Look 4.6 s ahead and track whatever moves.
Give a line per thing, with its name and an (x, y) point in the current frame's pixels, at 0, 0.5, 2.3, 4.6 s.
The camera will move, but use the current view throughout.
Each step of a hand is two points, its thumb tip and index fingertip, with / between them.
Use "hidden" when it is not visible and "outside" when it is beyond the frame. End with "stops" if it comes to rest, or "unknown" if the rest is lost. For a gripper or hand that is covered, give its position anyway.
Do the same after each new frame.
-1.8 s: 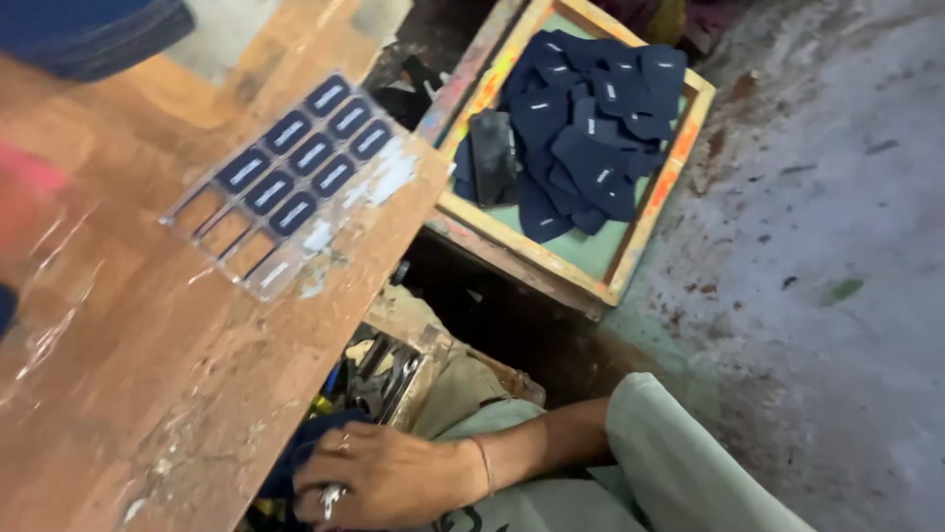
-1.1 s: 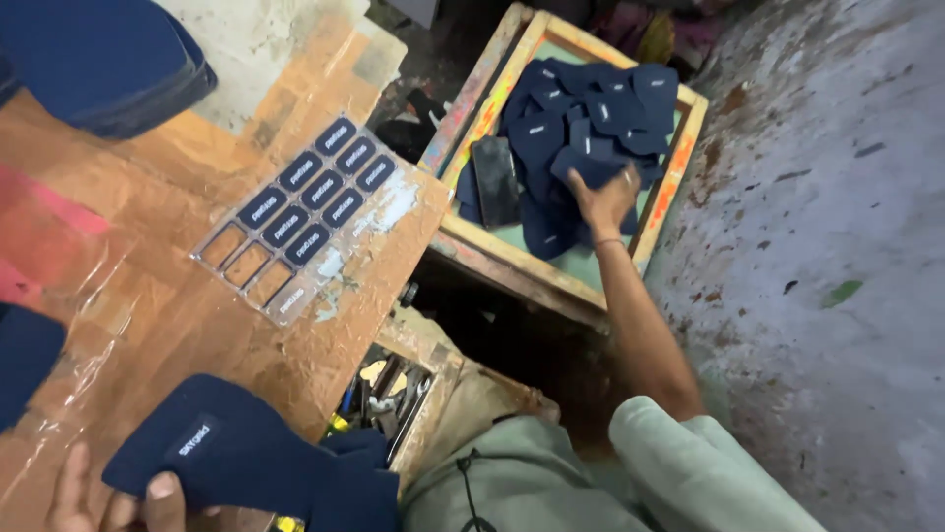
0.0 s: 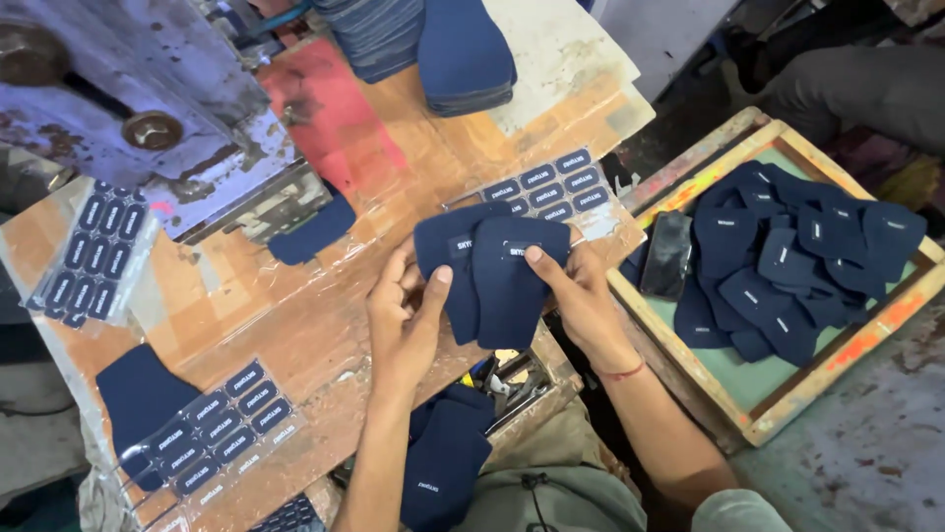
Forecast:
navy fabric piece with white logo: (447, 262) (451, 252) (835, 52) hidden
navy fabric piece with white logo: (514, 275) (525, 266) (799, 134) hidden
left hand: (447, 269)/(430, 229) (464, 268)/(448, 235) unknown
right hand: (528, 252)/(524, 236) (540, 242)/(537, 217) (824, 113)/(837, 81) (830, 214)/(869, 195)

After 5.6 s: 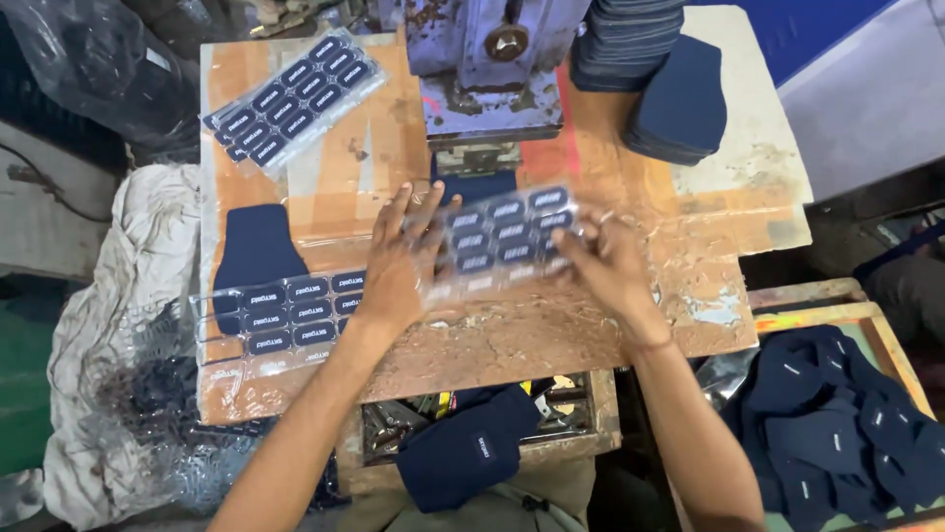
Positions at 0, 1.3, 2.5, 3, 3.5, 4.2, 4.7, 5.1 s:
clear sheet of navy labels: (499, 241) (505, 195) (488, 214) (488, 214) (494, 205) (339, 315) (289, 300) (289, 300)
clear sheet of navy labels: (286, 316) (286, 316) (434, 489) (609, 279) (653, 293) (645, 286) stops
navy fabric piece: (258, 259) (258, 259) (450, 315) (474, 458) (443, 469) stops
navy fabric piece: (475, 188) (475, 188) (475, 188) (475, 188) (447, 182) (286, 254) (254, 246) (254, 246)
left hand: (454, 254)/(470, 221) (451, 258)/(437, 209) (449, 278)/(428, 257) (473, 417)/(453, 383) (470, 194)/(435, 135) (302, 299)/(289, 275) (461, 259)/(443, 204) (464, 259)/(453, 214)
right hand: (562, 232)/(562, 214) (558, 208)/(571, 170) (497, 486)/(493, 484) (658, 252)/(671, 234) (693, 250)/(723, 217) (701, 192)/(699, 181) (487, 260)/(497, 205) (517, 279)/(523, 232)

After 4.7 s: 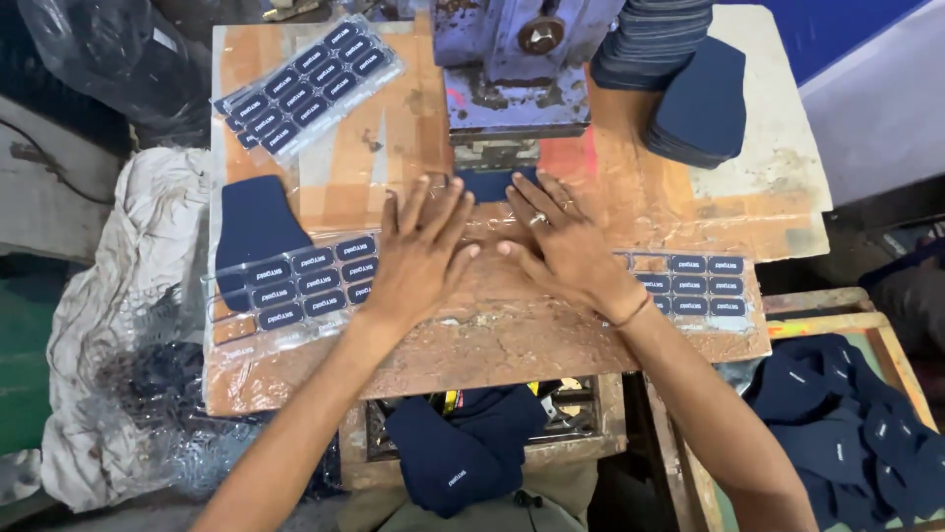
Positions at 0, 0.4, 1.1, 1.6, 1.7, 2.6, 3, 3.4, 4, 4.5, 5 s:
clear sheet of navy labels: (300, 290) (300, 290) (300, 290) (300, 290) (300, 290) (300, 290) (277, 309) (456, 330) (507, 356) (649, 257) (681, 278)
clear sheet of navy labels: (676, 288) (676, 288) (515, 238) (512, 181) (512, 176) (526, 179) stops
navy fabric piece: (260, 233) (260, 233) (260, 233) (260, 233) (260, 233) (260, 233) (228, 243) (405, 261) (447, 260) (469, 451) (469, 451)
left hand: (475, 248)/(458, 190) (478, 249)/(468, 201) (465, 262)/(463, 205) (467, 242)/(461, 196) (469, 238)/(462, 194) (468, 241)/(460, 198) (257, 292)/(200, 265) (423, 321)/(398, 276) (448, 330)/(432, 216) (456, 408)/(433, 327) (487, 183)/(473, 135)
right hand: (503, 250)/(514, 193) (533, 271)/(541, 222) (574, 234)/(575, 204) (568, 181)/(575, 152) (569, 181)/(577, 150) (571, 183)/(580, 150) (609, 265)/(612, 235) (490, 323)/(494, 286) (579, 376)/(564, 358) (709, 249)/(729, 230) (734, 217)/(782, 175)

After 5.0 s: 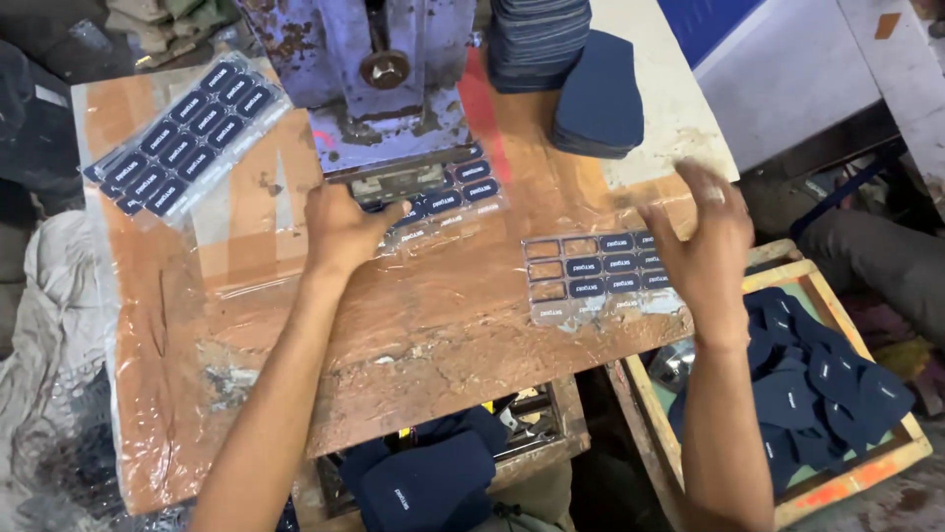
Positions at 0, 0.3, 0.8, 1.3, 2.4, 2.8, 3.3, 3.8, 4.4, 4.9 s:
clear sheet of navy labels: (608, 275) (608, 275) (608, 275) (608, 275) (608, 275) (618, 297) (423, 205) (429, 204) (431, 204) (418, 206)
clear sheet of navy labels: (431, 199) (319, 307) (196, 348) (196, 348) (196, 348) (196, 348) (196, 348) (196, 348) (196, 348) (171, 402)
navy fabric piece: (396, 204) (265, 256) (152, 306) (152, 306) (152, 306) (152, 306) (152, 306) (152, 306) (152, 306) (84, 370)
navy fabric piece: hidden (601, 94) (433, 274) (406, 210) (405, 211) (398, 208) stops
left hand: (406, 210)/(383, 165) (293, 302)/(261, 259) (228, 336)/(118, 291) (408, 280)/(391, 228) (409, 276)/(385, 230) (410, 280)/(383, 232) (389, 267)/(378, 236) (381, 252)/(376, 225) (381, 255)/(377, 233) (146, 413)/(85, 402)
right hand: (643, 207)/(677, 162) (611, 152)/(619, 117) (458, 384)/(462, 314) (451, 246)/(442, 227) (518, 287)/(543, 237) (678, 284)/(680, 278) (489, 193)/(494, 163) (490, 193)/(495, 166) (491, 195)/(495, 166) (543, 307)/(549, 265)

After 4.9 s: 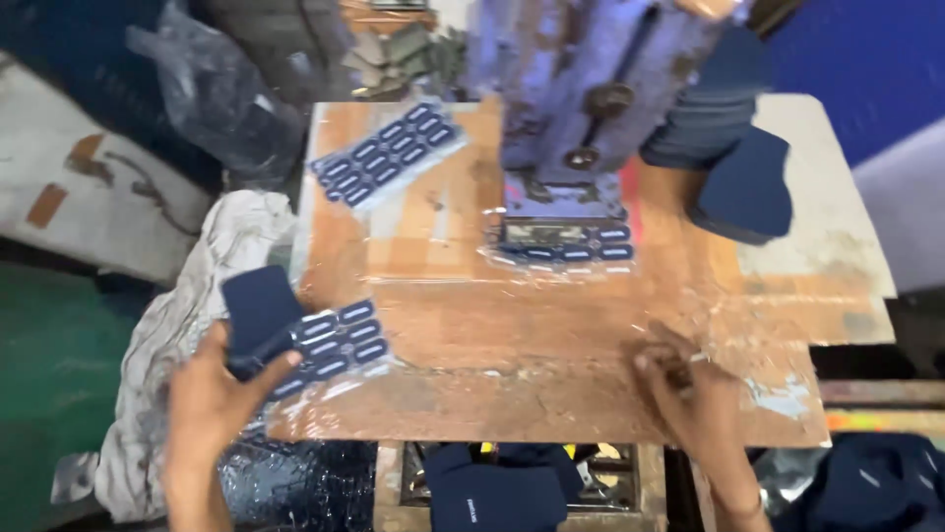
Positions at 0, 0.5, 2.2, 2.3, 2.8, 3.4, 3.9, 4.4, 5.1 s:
clear sheet of navy labels: (561, 244) (561, 244) (561, 244) (561, 244) (544, 253) (416, 317) (356, 329) stops
clear sheet of navy labels: (317, 355) (496, 343) (678, 261) (678, 261) (713, 354) (733, 345) (733, 345) (733, 345) (538, 293)
navy fabric piece: (261, 313) (453, 300) hidden hidden (496, 489) stops
navy fabric piece: (539, 251) (539, 251) (539, 251) (539, 251) (525, 253) (369, 279) (338, 281) stops
navy fabric piece: hidden hidden hidden hidden hidden (742, 179) (557, 255) (537, 241) (533, 245)
left hand: (294, 360)/(254, 338) (474, 340)/(451, 294) (480, 473)/(481, 429) (461, 474)/(456, 418) (538, 257)/(512, 199) (388, 330)/(376, 300) (466, 310)/(439, 252) (521, 299)/(515, 257) (512, 313)/(507, 266)
right hand: (644, 362)/(658, 324) (536, 343)/(548, 349) (669, 270)/(673, 250) (680, 260)/(686, 241) (755, 322)/(826, 281) (755, 203)/(759, 198) (547, 342)/(564, 281) (548, 311)/(557, 269) (616, 311)/(609, 295)

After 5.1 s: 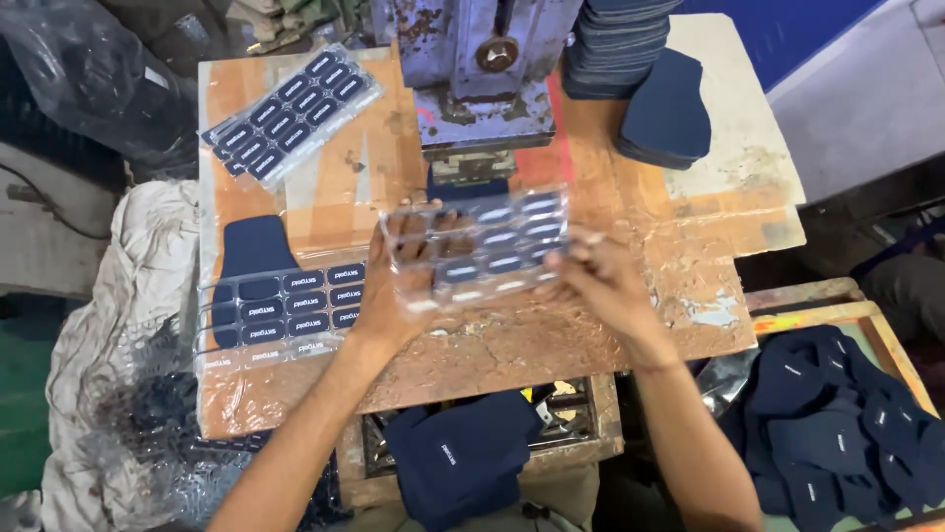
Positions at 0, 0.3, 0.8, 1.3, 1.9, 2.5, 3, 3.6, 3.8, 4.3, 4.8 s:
clear sheet of navy labels: (285, 313) (285, 313) (285, 313) (285, 313) (215, 374) (422, 369) (468, 379) (624, 255) (628, 271) (662, 289) (662, 289)
clear sheet of navy labels: (480, 248) (485, 187) (487, 190) (489, 186) (481, 189) (481, 189) (481, 189) (481, 189) (477, 186) (381, 268) (261, 295)
navy fabric piece: (255, 262) (255, 262) (255, 262) (255, 262) (134, 338) (432, 272) (434, 280) (459, 452) stops
navy fabric piece: (468, 186) (468, 186) (468, 186) (468, 186) (468, 186) (468, 186) (468, 186) (468, 186) (459, 193) (336, 246) (221, 259)
navy fabric piece: hidden hidden hidden hidden hidden hidden hidden hidden hidden (677, 113) (493, 232)
left hand: (455, 273)/(444, 223) (462, 270)/(446, 218) (462, 259)/(438, 207) (461, 258)/(438, 204) (186, 383)/(139, 362) (449, 304)/(411, 254) (424, 297)/(371, 218) (401, 314)/(344, 235) (428, 193)/(363, 135) (351, 297)/(288, 228) (351, 288)/(273, 227)
right hand: (560, 258)/(553, 242) (544, 180)/(545, 161) (545, 179)/(545, 157) (547, 184)/(544, 174) (584, 299)/(585, 267) (453, 406)/(423, 387) (525, 416)/(507, 397) (679, 251)/(704, 228) (680, 253)/(703, 223) (679, 167)/(692, 139) (496, 342)/(512, 271)

